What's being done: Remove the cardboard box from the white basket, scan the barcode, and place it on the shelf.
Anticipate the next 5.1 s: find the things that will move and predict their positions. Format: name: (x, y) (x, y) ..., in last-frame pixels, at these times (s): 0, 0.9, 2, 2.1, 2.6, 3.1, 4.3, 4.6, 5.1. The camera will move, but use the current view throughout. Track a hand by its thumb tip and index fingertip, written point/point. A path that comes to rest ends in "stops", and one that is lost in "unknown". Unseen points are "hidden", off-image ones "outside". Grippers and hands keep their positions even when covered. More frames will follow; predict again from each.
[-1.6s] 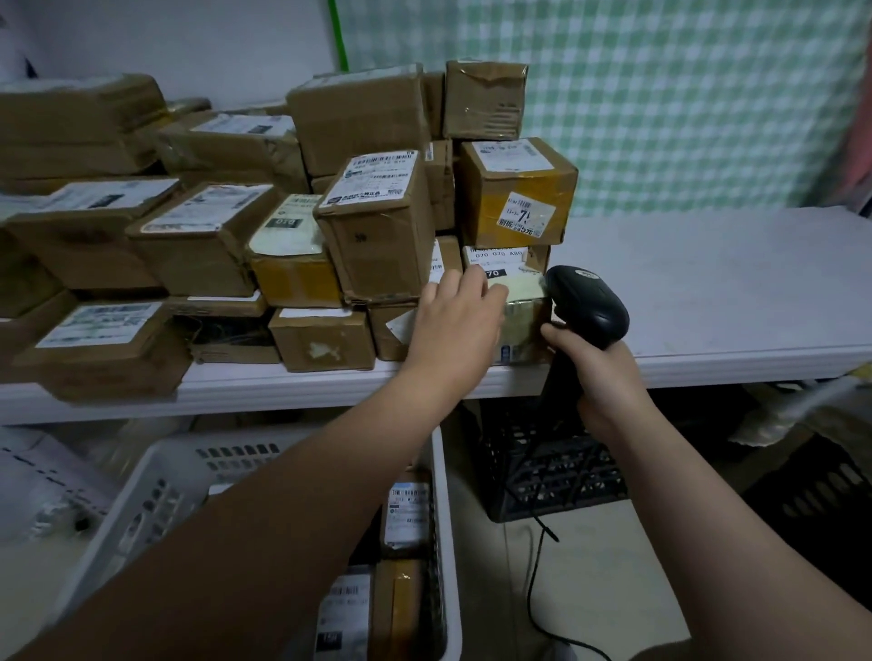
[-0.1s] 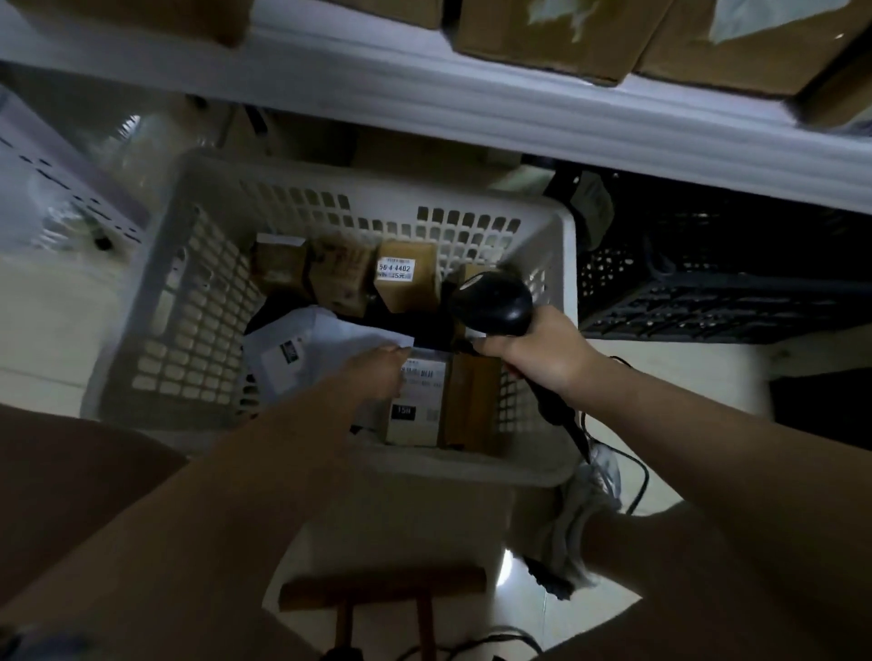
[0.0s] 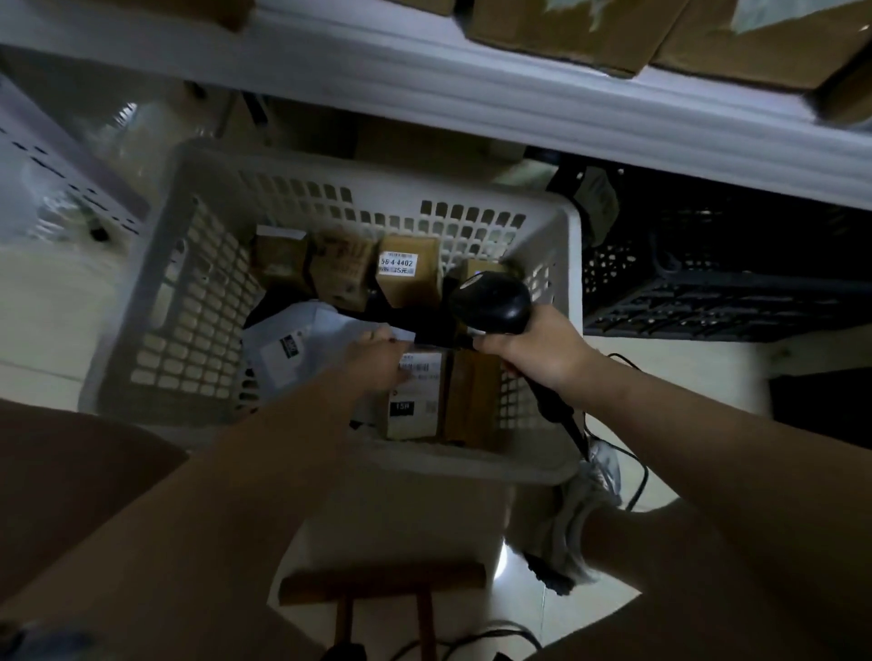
black barcode scanner: (504, 324) (528, 285) (684, 290) (678, 299) (687, 303) (695, 326) hidden hidden hidden
cardboard box with 15H label: (413, 395) (419, 291) (394, 186) (398, 189) (395, 189) (398, 190) outside outside outside
left hand: (407, 368)/(409, 343) (381, 250)/(368, 246) (407, 240)/(241, 65) (409, 239)/(241, 65) (411, 243)/(245, 67) (418, 235)/(240, 50) unknown
right hand: (475, 342)/(486, 343) (482, 306)/(487, 286) (588, 292)/(616, 331) (582, 303)/(612, 344) (582, 312)/(607, 357) (599, 333)/(592, 327) unknown

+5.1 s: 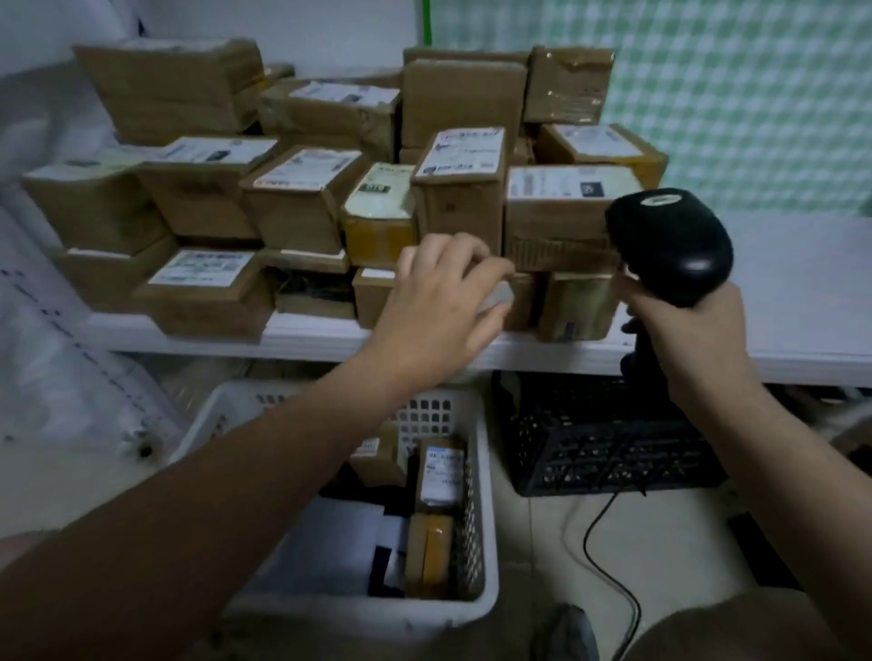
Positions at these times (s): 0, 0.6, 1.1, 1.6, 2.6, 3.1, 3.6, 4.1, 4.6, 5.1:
black barcode scanner: (665, 273) (479, 456) (477, 468) (432, 439) (401, 408) (386, 434) (373, 443) (361, 434) (321, 321) (324, 329)
orange-taped box with 122 label: (429, 555) (429, 555) (432, 552) (341, 484) (357, 482) (322, 460) (287, 430) (298, 424) (189, 250) (199, 250)
left hand: (503, 300)/(499, 267) (421, 536)/(412, 506) (446, 554)/(419, 506) (345, 486)/(311, 440) (332, 477)/(333, 410) (302, 473)/(310, 475) (287, 453)/(287, 453) (286, 460)/(290, 449) (161, 243)/(130, 273) (204, 284)/(178, 235)
right hand: (613, 278)/(633, 280) (463, 473)/(466, 467) (460, 481)/(463, 479) (406, 452)/(414, 453) (372, 447)/(378, 416) (359, 441)/(371, 449) (347, 451)/(357, 467) (335, 445)/(345, 449) (283, 325)/(293, 324) (291, 333)/(298, 337)

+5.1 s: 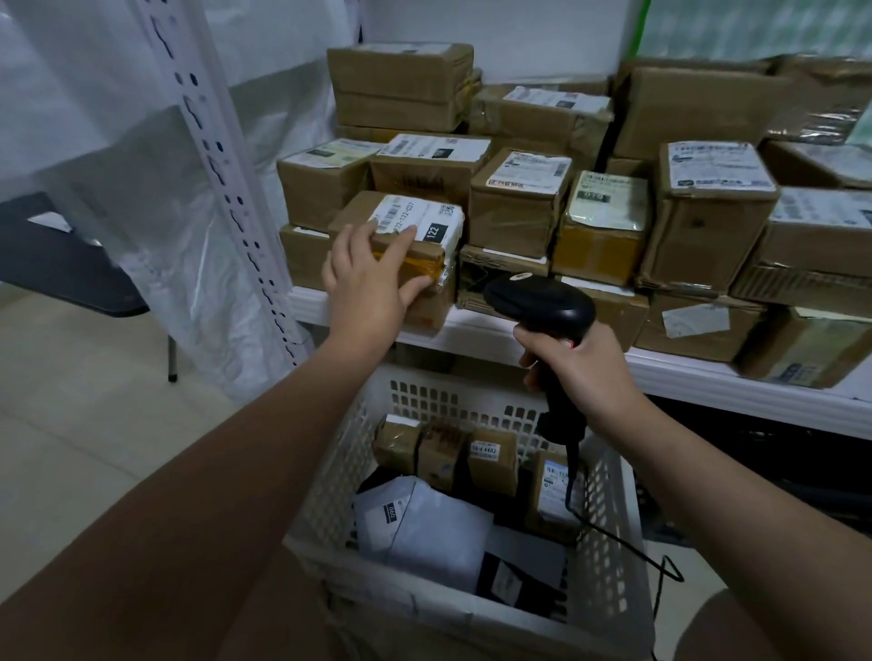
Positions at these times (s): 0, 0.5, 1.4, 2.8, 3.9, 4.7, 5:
black barcode scanner: (549, 331) (545, 362) (654, 493) (580, 485) (568, 497) (497, 267) (456, 110)
cardboard box with blue-striped label: (556, 496) (556, 496) (559, 493) (455, 449) (436, 451) (386, 230) (327, 49)
left hand: (424, 272)/(407, 224) (433, 279)/(411, 216) (557, 502)/(533, 499) (469, 494)/(463, 497) (455, 492)/(446, 473) (369, 274)/(335, 241) (295, 50)/(285, 59)
right hand: (517, 331)/(518, 335) (516, 367)/(517, 368) (637, 498)/(649, 513) (552, 486)/(560, 495) (539, 494)/(548, 511) (451, 270)/(459, 233) (412, 85)/(428, 80)

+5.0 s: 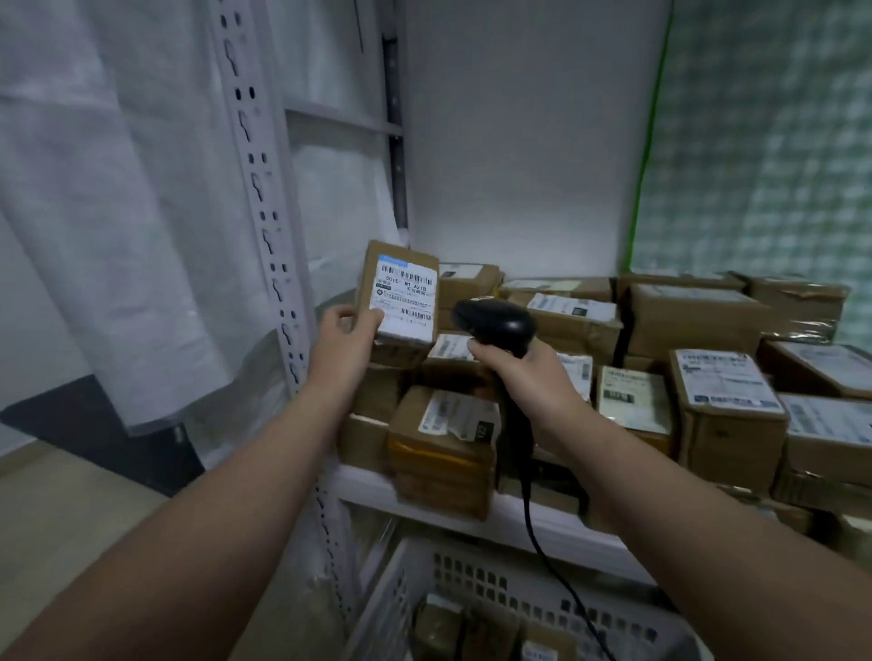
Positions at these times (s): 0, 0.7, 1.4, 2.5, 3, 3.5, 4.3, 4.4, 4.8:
black barcode scanner: (501, 350) (503, 393) outside (642, 645) (635, 652) outside outside outside (619, 627)
cardboard box with blue-striped label: (399, 300) (395, 321) hidden hidden (393, 327) stops
tan box with 507 label and small sticker: (548, 646) (548, 646) outside (543, 637) (533, 634) (497, 622) (480, 618) (487, 619) (518, 577)
left hand: (377, 305)/(366, 305) (393, 340)/(367, 324) outside (529, 660)/(495, 568) (515, 624)/(496, 596) (487, 653)/(472, 609) (478, 650)/(452, 598) (481, 651)/(455, 600) (490, 629)/(468, 582)
right hand: (469, 337)/(477, 326) (473, 395)/(473, 398) outside (606, 640)/(606, 637) (599, 653)/(596, 632) outside outside outside (584, 651)/(588, 596)

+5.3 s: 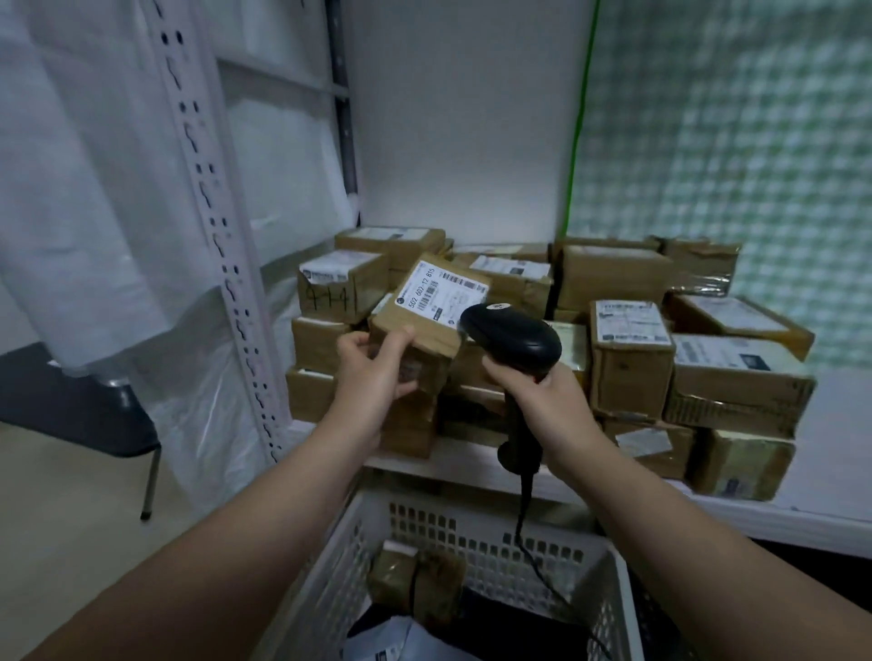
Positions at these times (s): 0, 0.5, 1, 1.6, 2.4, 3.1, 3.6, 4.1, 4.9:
black barcode scanner: (515, 361) (522, 302) (521, 306) (546, 496) (527, 602) (520, 561) (542, 567) (538, 562) (530, 591)
tan box with 507 label and small sticker: (431, 313) (439, 289) (424, 278) (417, 281) stops
printed cardboard box with 150 label: (439, 586) (439, 586) (439, 586) (439, 586) (440, 574) (460, 582) (461, 563) (439, 549) (416, 533)
left hand: (404, 324)/(376, 329) (456, 304)/(431, 262) (429, 278)/(432, 247) (447, 506)/(448, 491) (464, 590)/(430, 559) (462, 625)/(426, 560) (456, 608)/(429, 525) (432, 595)/(404, 523) (410, 581)/(389, 528)
right hand: (483, 358)/(491, 339) (497, 287)/(502, 284) (494, 296)/(497, 296) (520, 504)/(525, 510) (507, 601)/(515, 616) (493, 559)/(500, 561) (510, 571)/(513, 557) (510, 563)/(513, 560) (504, 594)/(517, 601)

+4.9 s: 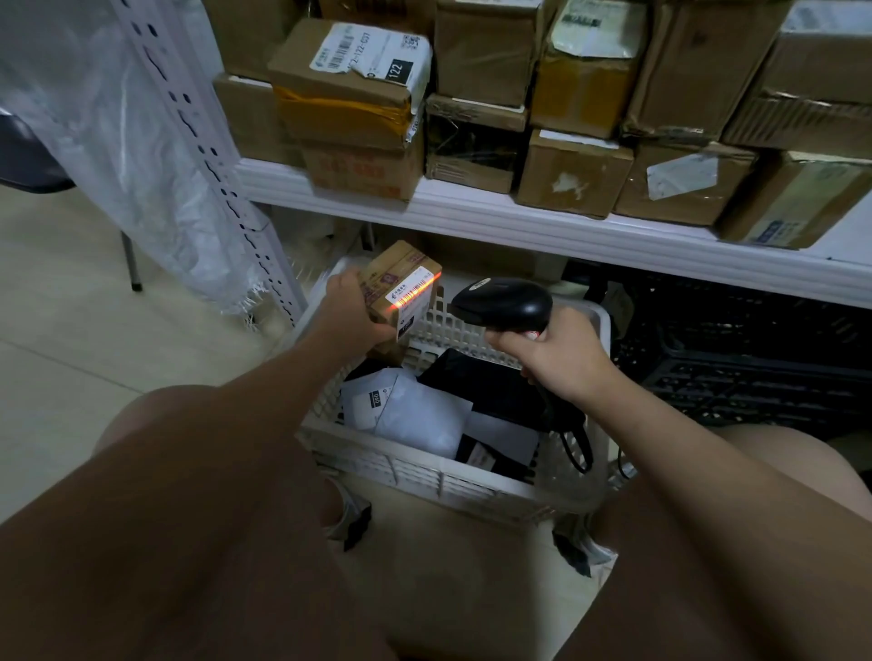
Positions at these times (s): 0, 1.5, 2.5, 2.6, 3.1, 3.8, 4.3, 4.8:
black barcode scanner: (514, 327) (579, 78) (605, 166) (569, 244) (477, 329) (466, 336) (496, 298) (509, 284)
printed cardboard box with 150 label: (399, 290) (460, 102) outside stops
small taped box with 070 label: (387, 350) (387, 350) (387, 350) (387, 350) (387, 350) (391, 336) (429, 328) (446, 290)
left hand: (391, 329)/(368, 282) (426, 78)/(402, 64) (472, 99)/(477, 71) (441, 227)/(443, 224) (398, 350)/(382, 334) (409, 340)/(359, 320) (420, 352)/(408, 306) (447, 326)/(422, 264)
right hand: (486, 330)/(499, 336) (524, 88)/(542, 19) (555, 172)/(559, 188) (534, 256)/(541, 265) (456, 334)/(468, 350) (451, 342)/(457, 346) (467, 302)/(471, 295) (473, 300)/(487, 278)

